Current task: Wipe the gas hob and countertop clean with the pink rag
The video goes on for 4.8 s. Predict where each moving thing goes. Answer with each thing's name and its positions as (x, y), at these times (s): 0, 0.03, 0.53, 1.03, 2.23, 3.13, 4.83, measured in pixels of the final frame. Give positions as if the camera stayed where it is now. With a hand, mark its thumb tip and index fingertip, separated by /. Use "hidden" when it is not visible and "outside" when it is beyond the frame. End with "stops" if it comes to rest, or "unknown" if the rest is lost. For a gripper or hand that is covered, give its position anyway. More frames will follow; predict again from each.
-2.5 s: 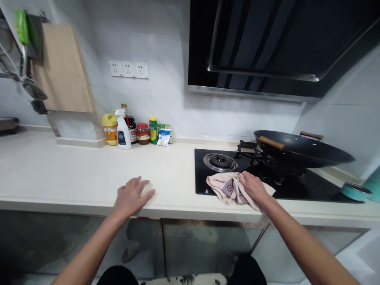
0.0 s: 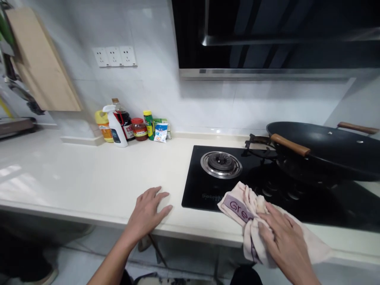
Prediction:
pink rag with purple label: (261, 222) (261, 221) (258, 219) (235, 219) hidden (233, 182) hidden
left hand: (168, 206)/(168, 196) (169, 206)/(168, 196) (171, 206)/(171, 197) (166, 201)/(167, 196) (163, 197)/(165, 196) (164, 200)/(165, 199) (166, 200)/(166, 198)
right hand: (263, 225)/(257, 216) (262, 225)/(257, 216) (263, 218)/(257, 203) (231, 219)/(229, 207) unknown

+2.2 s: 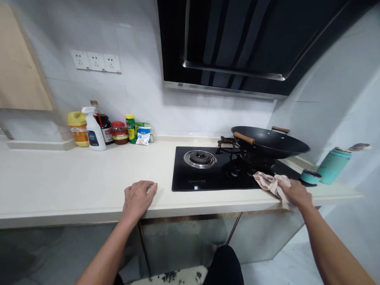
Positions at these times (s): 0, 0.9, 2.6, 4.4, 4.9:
pink rag with purple label: hidden (211, 171) hidden (269, 181) (248, 165)

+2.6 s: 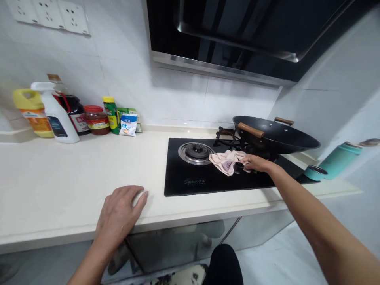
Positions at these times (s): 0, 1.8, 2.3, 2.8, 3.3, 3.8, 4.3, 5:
pink rag with purple label: hidden (271, 178) (250, 160) (228, 155) (209, 180) (253, 180) (247, 183) (233, 195)

